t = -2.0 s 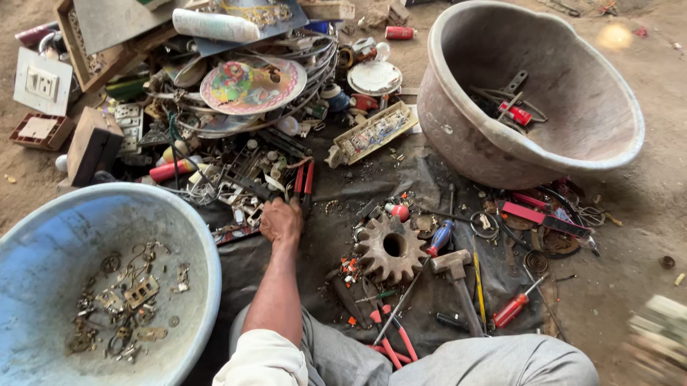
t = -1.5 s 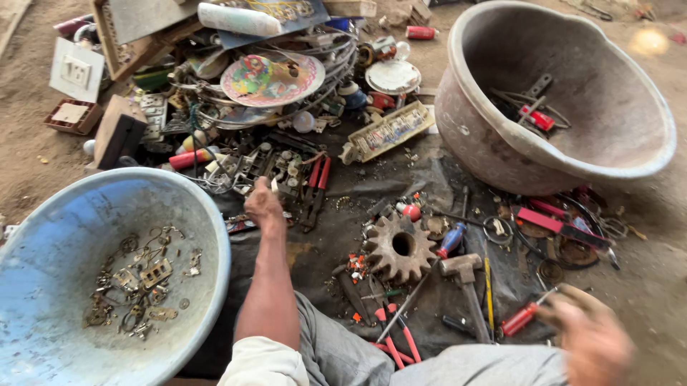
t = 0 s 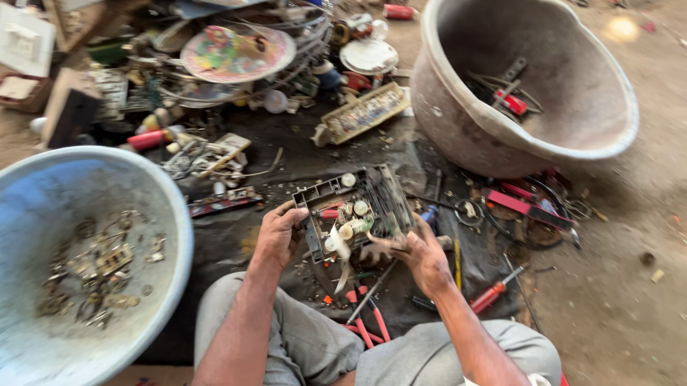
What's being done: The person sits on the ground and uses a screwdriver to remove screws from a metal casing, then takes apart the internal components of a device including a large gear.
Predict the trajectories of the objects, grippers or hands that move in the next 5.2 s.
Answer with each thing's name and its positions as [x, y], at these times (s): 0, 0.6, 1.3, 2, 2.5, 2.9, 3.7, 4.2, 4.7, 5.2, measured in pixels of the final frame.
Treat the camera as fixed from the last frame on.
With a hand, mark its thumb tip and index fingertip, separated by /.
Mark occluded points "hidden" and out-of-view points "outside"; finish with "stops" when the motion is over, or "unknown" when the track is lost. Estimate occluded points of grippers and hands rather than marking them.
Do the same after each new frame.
black plastic drive frame: [349, 209] [335, 196] [332, 196] [368, 227] [350, 212] [347, 199] [357, 213] [354, 211] [356, 210] [342, 190]
pink ribbon cable with small green board: hidden hidden hidden [388, 293] [385, 288] [382, 283] hidden hidden [406, 301] [366, 254]
white ribbon cable with circuit board: [341, 252] [328, 227] [319, 222] [339, 254] [343, 235] [342, 228] [340, 238] [341, 236] [343, 233] [339, 214]
left hand: [305, 210]/[308, 199] [312, 198]/[299, 179] [302, 195]/[287, 183] [350, 225]/[333, 210] [334, 208]/[317, 206] [331, 200]/[319, 203] [339, 204]/[326, 200] [336, 203]/[317, 200] [341, 205]/[328, 204] [328, 185]/[303, 187]
right hand: [406, 235]/[401, 214] [374, 262]/[377, 269] [407, 262]/[405, 252] [388, 246]/[392, 232] [389, 248]/[402, 227] [399, 245]/[403, 228] [381, 252]/[389, 230] [387, 240]/[398, 221] [389, 238]/[384, 240] [367, 264]/[364, 266]

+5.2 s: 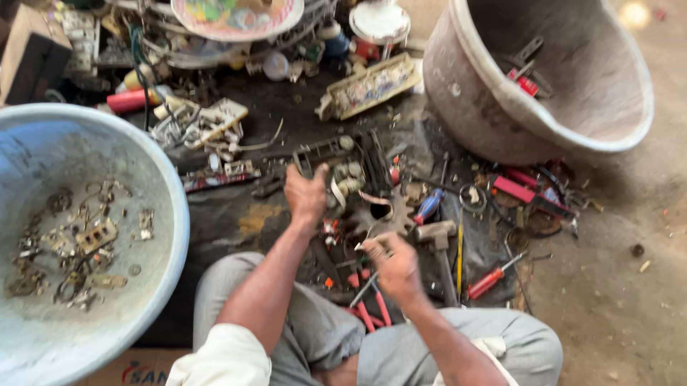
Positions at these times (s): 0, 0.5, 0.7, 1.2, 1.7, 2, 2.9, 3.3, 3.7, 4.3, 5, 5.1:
black plastic drive frame: [341, 168] [362, 191] [362, 189] [360, 188] [363, 188] [362, 188] [363, 189] [364, 189] [364, 188] [357, 181] stops
yellow-shaft screwdriver with red handle: [459, 263] [459, 263] [459, 263] [459, 263] [459, 263] [459, 263] [459, 263] [506, 233] [419, 264] [401, 270] [405, 259] [403, 259]
pink ribbon cable with small green board: [370, 238] [401, 269] [450, 275] [438, 273] [424, 271] stops
white ribbon cable with circuit board: [337, 193] [355, 211] [354, 210] [348, 209] [351, 209] [351, 209] [352, 210] [353, 208] [353, 208] [348, 202] stops
left hand: [328, 163]/[301, 163] [343, 181]/[327, 183] [343, 181]/[327, 180] [338, 180]/[324, 181] [342, 180]/[326, 180] [341, 180]/[325, 182] [343, 180]/[325, 180] [343, 180]/[327, 182] [338, 165]/[326, 174] [327, 160]/[317, 173] stops
right hand: [367, 246]/[364, 249] [412, 230]/[414, 207] [518, 256]/[531, 240] [422, 276]/[405, 261] [366, 269]/[362, 256] [385, 268]/[378, 259] [460, 219]/[466, 208] [495, 228]/[503, 234] [430, 279]/[421, 280] [426, 330]/[432, 302] [432, 315]/[435, 288] [424, 310]/[429, 286]

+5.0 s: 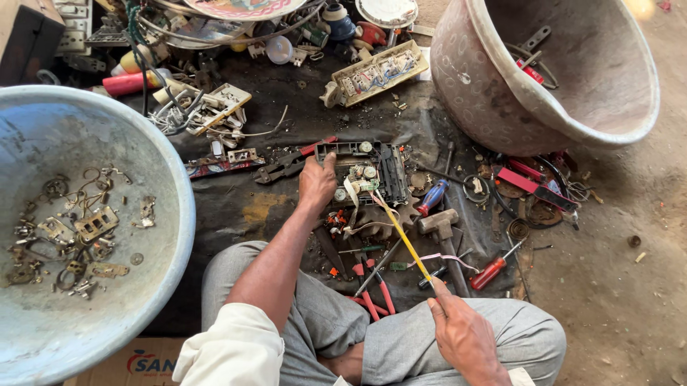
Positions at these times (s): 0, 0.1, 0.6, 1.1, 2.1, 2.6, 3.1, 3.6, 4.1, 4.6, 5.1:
black plastic drive frame: [361, 172] [360, 172] [358, 174] [361, 172] [361, 173] [365, 170] [363, 168] [354, 163] [370, 170] [371, 171] [371, 163]
yellow-shaft screwdriver with red handle: [411, 250] [410, 249] [419, 241] [435, 231] [344, 230] [428, 246] [423, 255] stops
white ribbon cable with circuit board: [351, 193] [350, 193] [344, 191] [346, 191] [352, 200] [353, 189] [355, 189] [367, 193] [380, 197] [356, 197] [385, 160]
left hand: [332, 151]/[313, 159] [331, 151]/[313, 161] [330, 151]/[312, 159] [332, 150]/[319, 160] [331, 151]/[327, 164] [341, 152]/[325, 157] [344, 156]/[327, 159] [337, 149]/[312, 153] [349, 151]/[334, 155] [349, 150]/[335, 157] [353, 159]/[342, 156]
right hand: [433, 304]/[437, 277] [426, 299]/[431, 276] [442, 278]/[439, 254] [461, 263]/[458, 246] [345, 263]/[349, 246] [423, 287]/[424, 273] [381, 200]/[398, 189] [333, 292]/[329, 289] [375, 202]/[373, 200] [349, 206]/[349, 205] [388, 159]/[382, 161]

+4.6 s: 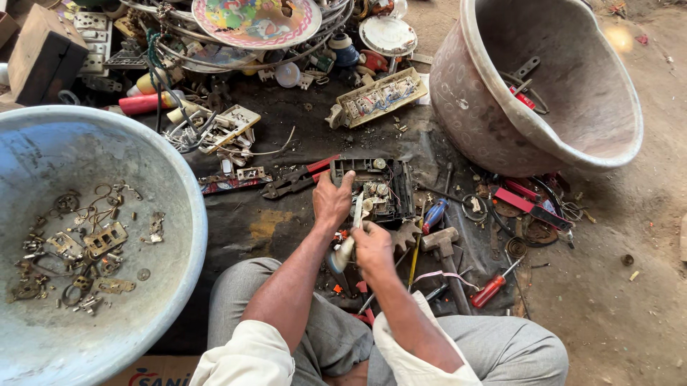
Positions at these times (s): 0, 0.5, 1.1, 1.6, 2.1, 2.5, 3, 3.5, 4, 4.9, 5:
black plastic drive frame: [372, 189] [373, 181] [363, 179] [360, 176] [361, 178] [360, 178] [371, 190] [373, 203] [381, 210] [389, 216] [389, 217]
pink ribbon cable with small green board: [440, 273] [440, 273] [440, 273] [440, 273] [456, 283] hidden hidden hidden hidden hidden hidden
white ribbon cable with circuit board: [357, 214] [387, 179] [409, 257] [362, 263] [397, 259] [475, 248] hidden hidden hidden hidden hidden
left hand: [351, 168]/[337, 175] [355, 177]/[345, 174] [341, 167]/[317, 166] [336, 168]/[321, 170] [339, 171]/[319, 171] [339, 170]/[319, 171] [351, 176]/[336, 172] [358, 184]/[344, 175] [366, 198]/[352, 187] [379, 194]/[368, 195] [378, 192]/[370, 203]
right hand: [351, 223]/[350, 222] [389, 178]/[384, 179] [410, 268]/[402, 269] [387, 272]/[388, 264] [405, 281]/[410, 276] [467, 273]/[467, 274] [658, 310]/[671, 317] [435, 251]/[450, 231] [403, 208]/[426, 198] [455, 191]/[433, 196] [450, 194]/[428, 197]

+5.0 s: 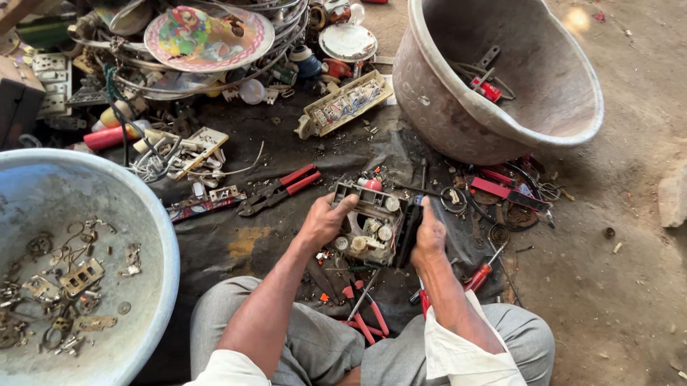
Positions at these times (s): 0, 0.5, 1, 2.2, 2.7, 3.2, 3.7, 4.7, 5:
black plastic drive frame: [371, 220] [371, 226] [351, 203] [290, 175] [271, 165] [281, 166] [294, 175] [307, 173] [310, 174]
drive mechanism with white gears: [369, 231] [369, 238] [354, 218] [316, 200] [308, 176] [313, 180] [366, 189] [516, 199] [478, 206]
black plastic side panel: [407, 233] [404, 244] [417, 208] [403, 219] [388, 230] hidden hidden hidden hidden
left hand: [358, 197]/[353, 208] [357, 200]/[357, 222] [341, 190]/[341, 204] [290, 187]/[280, 188] [280, 183]/[268, 170] [291, 190]/[291, 184] [308, 201]/[306, 193] [300, 181]/[301, 172] [301, 182]/[303, 173]
right hand: [428, 190]/[407, 195] [415, 209]/[394, 209] [415, 188]/[411, 207] [414, 194]/[403, 194] [399, 214]/[402, 201] [362, 186]/[372, 163] [370, 200]/[371, 189] [516, 206]/[510, 193] [484, 202]/[478, 192]

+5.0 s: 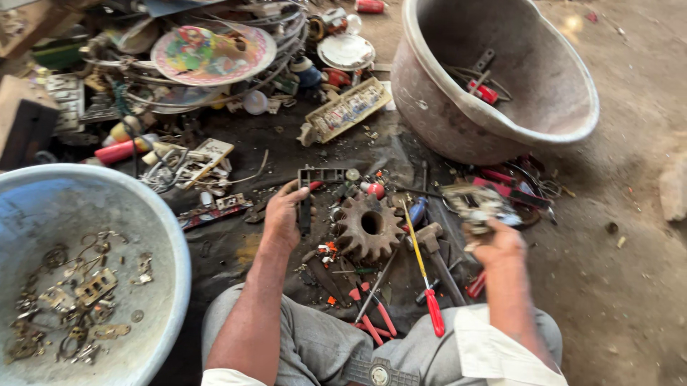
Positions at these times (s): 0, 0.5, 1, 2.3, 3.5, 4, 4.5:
black plastic drive frame: [313, 180] [310, 183] [318, 189] [350, 206] [320, 180] stops
drive mechanism with white gears: [480, 206] [405, 209] [371, 229] [351, 268] [349, 264] [398, 241] hidden
left hand: [306, 189]/[307, 180] [306, 190]/[302, 182] [324, 194]/[311, 187] [353, 211]/[344, 207] [314, 177]/[313, 184] stops
right hand: [486, 202]/[480, 192] [411, 219]/[413, 202] [404, 228]/[406, 225] [370, 211]/[367, 214] [369, 272]/[382, 262] [429, 244]/[425, 238] [405, 301]/[400, 288]

